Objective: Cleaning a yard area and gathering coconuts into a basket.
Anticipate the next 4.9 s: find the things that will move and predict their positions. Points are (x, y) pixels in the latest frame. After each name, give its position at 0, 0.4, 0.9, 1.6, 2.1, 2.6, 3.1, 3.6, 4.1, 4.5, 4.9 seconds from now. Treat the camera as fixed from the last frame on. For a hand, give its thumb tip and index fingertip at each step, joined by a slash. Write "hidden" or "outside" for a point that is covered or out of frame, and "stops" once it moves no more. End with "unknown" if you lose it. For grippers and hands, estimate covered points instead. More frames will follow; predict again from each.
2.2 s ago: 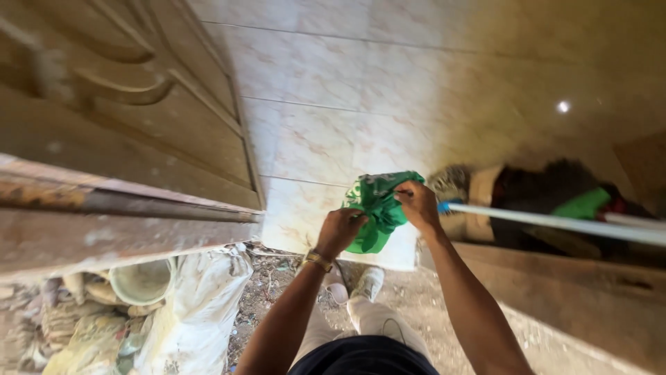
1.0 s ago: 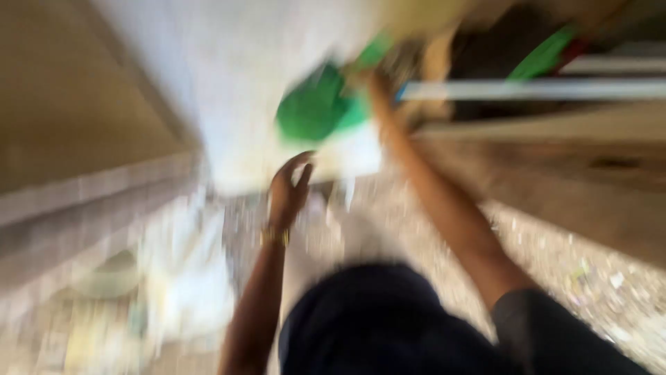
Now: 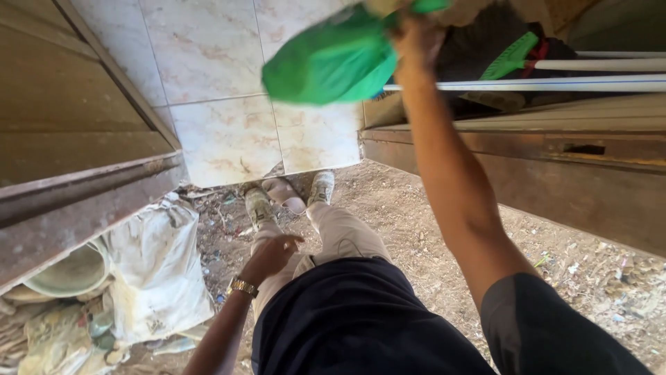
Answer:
green cloth bag with white print: (335, 60) outside (439, 39) outside outside stops
left hand: (299, 246)/(302, 243) (292, 266)/(312, 253) (290, 257)/(298, 245) (289, 273)/(303, 260) (275, 259)/(287, 245) (274, 248)/(274, 235) (294, 243)/(293, 233) (313, 223)/(315, 216) (325, 217)/(316, 224) (329, 222)/(326, 220) (327, 219)/(315, 231)
right hand: (402, 10)/(399, 14) outside outside outside (384, 0)/outside (276, 249)/(273, 244) (296, 246)/(294, 243) (326, 230)/(324, 227) (327, 227)/(334, 222) (328, 219)/(325, 218) (333, 213)/(332, 211)

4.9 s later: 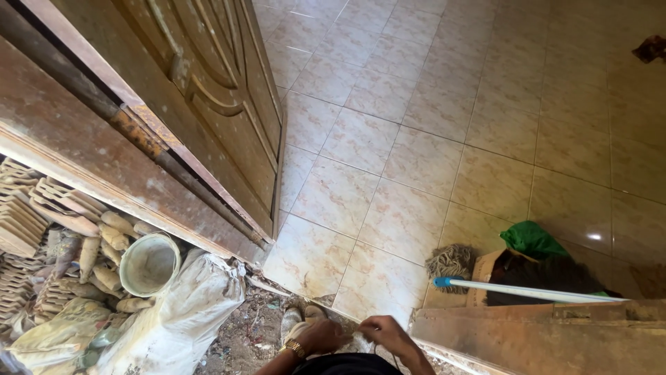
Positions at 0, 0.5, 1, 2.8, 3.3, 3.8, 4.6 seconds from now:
left hand: (351, 342)/(334, 350) (341, 342)/(329, 343) (319, 349)/(311, 352) unknown
right hand: (360, 335)/(359, 336) (362, 346)/(360, 346) (345, 354)/(344, 351) unknown

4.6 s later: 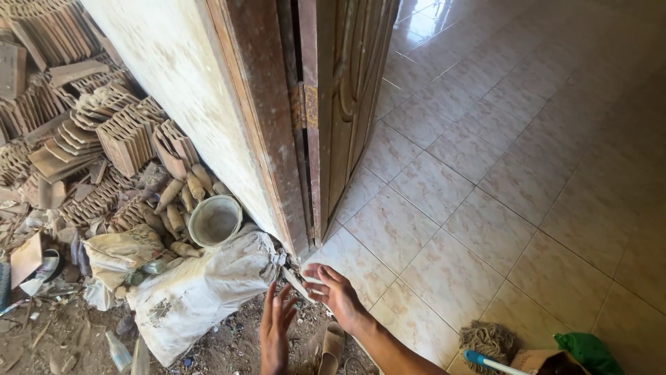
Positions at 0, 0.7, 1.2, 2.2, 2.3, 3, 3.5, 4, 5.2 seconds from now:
left hand: (275, 300)/(273, 284) (321, 277)/(314, 262) (341, 284)/(351, 270) (350, 284)/(390, 287) (350, 285)/(391, 288) (367, 289)/(398, 290) (373, 290)/(399, 291) (381, 291)/(402, 296) (392, 314)/(395, 309)
right hand: (321, 271)/(309, 268) (341, 288)/(326, 282) (353, 283)/(332, 273) (368, 299)/(351, 311) (368, 303)/(353, 310) (376, 306)/(360, 309) (380, 305)/(361, 308) (398, 300)/(371, 306) (401, 294)/(370, 319)

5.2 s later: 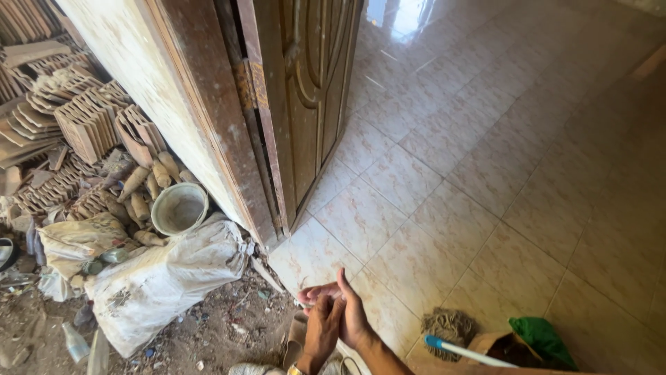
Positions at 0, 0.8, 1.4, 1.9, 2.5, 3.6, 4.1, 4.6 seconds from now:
left hand: (338, 292)/(343, 288) (317, 276)/(319, 256) (139, 308)/(171, 297) outside outside outside outside outside
right hand: (342, 271)/(311, 295) (322, 261)/(316, 238) (139, 309)/(142, 305) outside outside outside outside outside

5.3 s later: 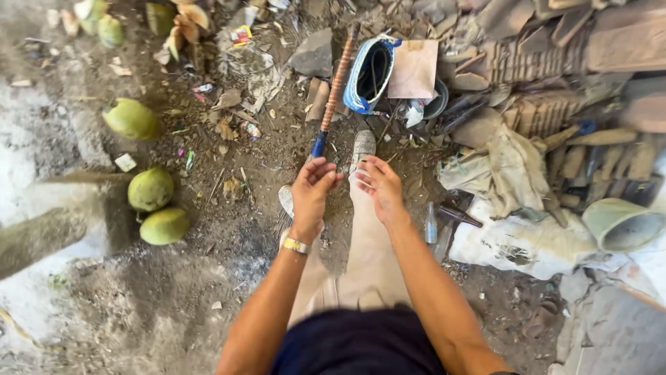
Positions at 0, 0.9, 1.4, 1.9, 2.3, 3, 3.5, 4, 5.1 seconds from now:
blue and white woven basket with blue strap: (370, 74) (368, 91) (358, 102) (342, 111) (343, 95) (341, 112) (331, 91) (336, 85) (320, 87)
looped beige electrical cable: hidden (373, 82) (352, 82) (337, 92) (319, 105) (318, 154) (279, 194) (449, 159) (425, 140)
left hand: (331, 177)/(324, 161) (369, 91)/(337, 82) (355, 130)/(329, 108) (338, 142)/(314, 127) (332, 145)/(291, 118) (332, 160)/(298, 132) (316, 133)/(281, 113) (309, 131)/(276, 109) (305, 143)/(263, 111)
right hand: (368, 165)/(365, 160) (382, 115)/(384, 109) (355, 96)/(364, 76) (332, 131)/(330, 125) (336, 125)/(330, 114) (293, 144)/(296, 148) (266, 250)/(262, 236) (551, 153)/(520, 162) (437, 160)/(437, 162)

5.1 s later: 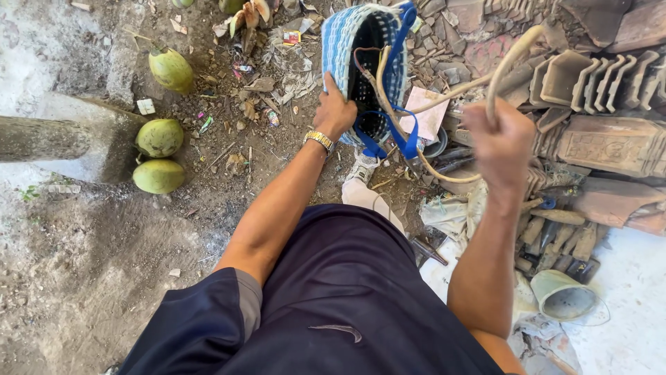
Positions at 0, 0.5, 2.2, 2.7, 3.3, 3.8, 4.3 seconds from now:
blue and white woven basket with blue strap: (366, 77) (369, 87) (372, 94) (376, 98) (375, 108) (375, 105) (370, 90)
looped beige electrical cable: (463, 99) (427, 87) (602, 146) (599, 132) (594, 113) (594, 110) (489, 128)
left hand: (349, 106)/(323, 71) (355, 118)/(329, 81) (343, 125)/(331, 80) (344, 129)/(337, 81) (348, 129)/(342, 88) (347, 127)/(342, 89) (346, 118)/(341, 87)
right hand: (472, 109)/(467, 118) (381, 114)/(396, 100) outside/(650, 157) unknown

